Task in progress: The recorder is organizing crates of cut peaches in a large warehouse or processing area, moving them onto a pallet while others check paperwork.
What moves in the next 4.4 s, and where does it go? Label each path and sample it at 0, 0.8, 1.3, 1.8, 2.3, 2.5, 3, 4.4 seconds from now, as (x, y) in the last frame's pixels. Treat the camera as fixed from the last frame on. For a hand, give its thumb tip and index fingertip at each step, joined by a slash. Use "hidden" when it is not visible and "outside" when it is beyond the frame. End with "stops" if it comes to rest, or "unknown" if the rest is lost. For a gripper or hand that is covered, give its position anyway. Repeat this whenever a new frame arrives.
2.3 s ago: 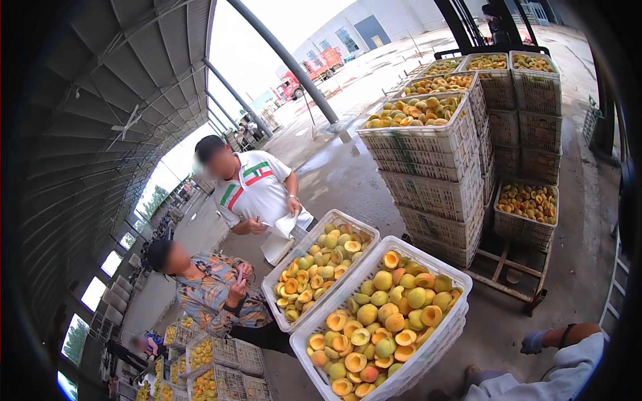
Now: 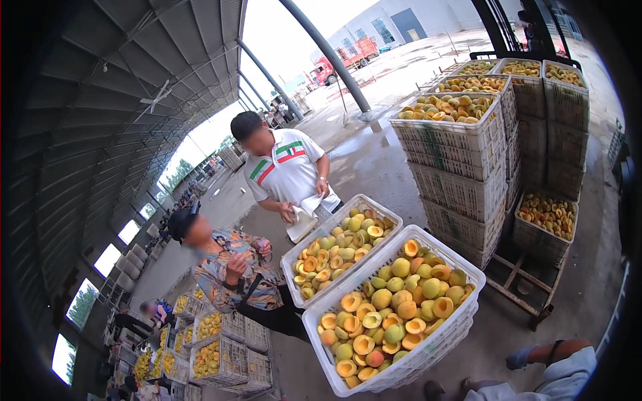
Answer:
right hand: (509, 368)/(514, 368) (511, 366)/(512, 365) (516, 369)/(519, 370) (506, 370)/(512, 378) (507, 379)/(514, 386) (505, 379)/(514, 387) (502, 381)/(509, 390) (517, 370)/(518, 369)

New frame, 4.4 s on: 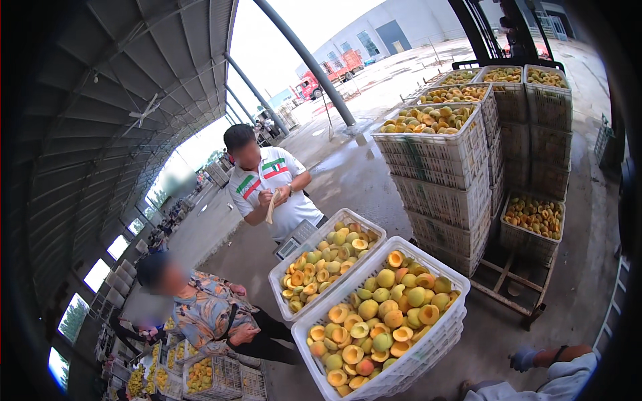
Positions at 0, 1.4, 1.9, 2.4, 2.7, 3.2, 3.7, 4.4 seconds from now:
left hand: outside outside (403, 388)/(407, 391) (402, 390)/(407, 392) outside outside outside outside
right hand: (512, 369)/(513, 368) (536, 398)/outside outside outside outside outside (538, 399)/outside (540, 397)/outside

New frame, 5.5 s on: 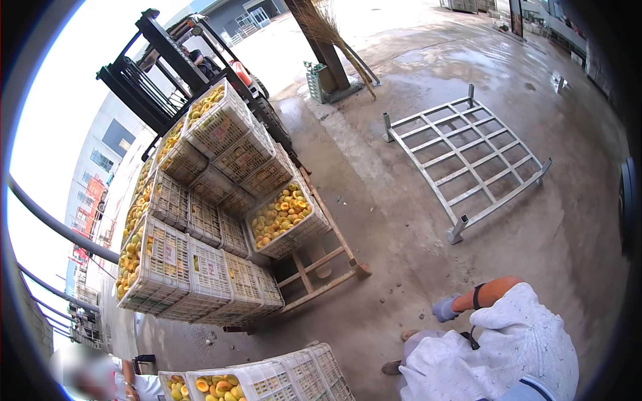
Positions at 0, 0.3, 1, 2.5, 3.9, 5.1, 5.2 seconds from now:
white plastic crate of peach halves: (236, 386) (236, 386) (236, 386) (236, 386) (236, 386) (190, 399) (190, 399)
right hand: (443, 317)/(447, 319) (437, 317)/(439, 318) (439, 315)/(440, 315) (427, 319)/(439, 319) (440, 307)/(445, 309) (217, 375)/(224, 372) (218, 376)/(225, 373)

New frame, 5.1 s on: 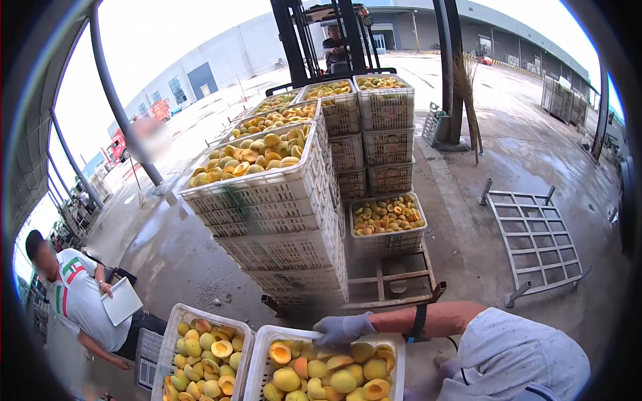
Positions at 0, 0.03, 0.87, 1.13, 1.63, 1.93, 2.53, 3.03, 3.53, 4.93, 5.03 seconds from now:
white plastic crate of peach halves: (327, 371) (327, 370) (381, 369) (398, 363) (456, 322) (479, 292) (453, 234) (427, 212) (406, 188) (382, 200) (381, 201)
left hand: (258, 380)/(262, 379) (254, 380)/(258, 379) outside outside outside (393, 375)/(394, 380) (379, 287)/(379, 292) (375, 252)/(375, 256) (365, 202)/(365, 204) (387, 207)/(376, 216) (387, 208)/(375, 217)
right hand: (317, 345)/(321, 344) (317, 346)/(321, 346) (418, 320)/(419, 322) (451, 304)/(450, 308) (479, 299)/(477, 306) (513, 271)/(508, 277) (486, 220)/(484, 228) (456, 198)/(458, 205) (442, 185)/(444, 189) (425, 184)/(425, 187) (426, 184)/(426, 186)

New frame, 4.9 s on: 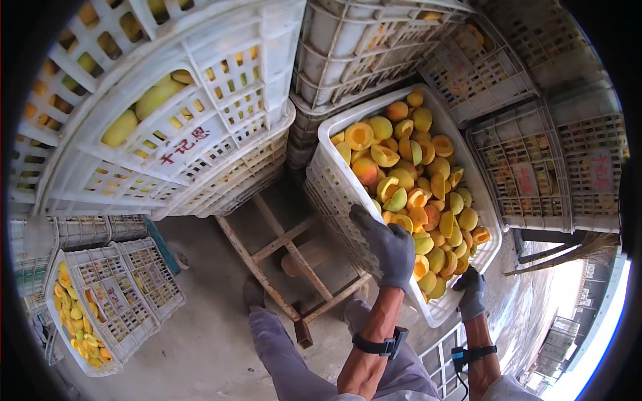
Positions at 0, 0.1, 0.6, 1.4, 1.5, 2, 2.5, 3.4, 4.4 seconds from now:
white plastic crate of peach halves: (95, 311) (95, 311) (95, 311) (96, 313) (100, 309) (83, 324) (101, 357) outside (529, 263)
left hand: (391, 224)/(355, 208) (389, 222)/(355, 205) (371, 237)/(341, 218) (76, 351)/(75, 355) (72, 339)/(69, 340) (76, 341)/(76, 340) (91, 355)/(94, 358) (144, 384)/(141, 374) (511, 69)/(487, 67)
right hand: (469, 260)/(463, 260) (470, 263)/(465, 263) (463, 257)/(460, 262) (303, 322)/(305, 325) (168, 314)/(178, 312) (99, 304)/(107, 305) (144, 359)/(157, 360) outside (558, 323)/(548, 327)

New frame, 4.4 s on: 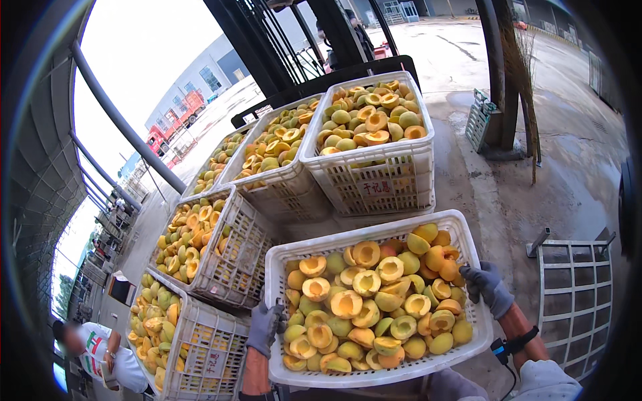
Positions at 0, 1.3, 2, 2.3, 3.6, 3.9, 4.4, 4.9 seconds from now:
white plastic crate of peach halves: (376, 301) (357, 285) (364, 275) stops
white plastic crate of peach halves: outside outside outside outside outside outside outside (349, 263)
left hand: (280, 307)/(281, 307) (310, 313)/(293, 316) unknown
right hand: (464, 269)/(467, 276) (454, 230)/(459, 237) (396, 395)/(400, 395) outside outside outside outside (482, 233)/(481, 247)

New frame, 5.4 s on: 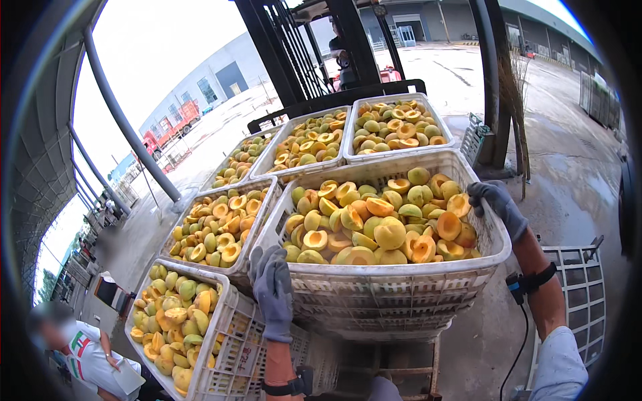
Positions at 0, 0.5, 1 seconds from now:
white plastic crate of peach halves: (379, 231) (385, 226) (390, 211)
left hand: (285, 267)/(285, 256) (284, 251)/(289, 245) outside
right hand: (476, 184)/(472, 193) (503, 256)/(494, 243) (483, 247)/(485, 231)

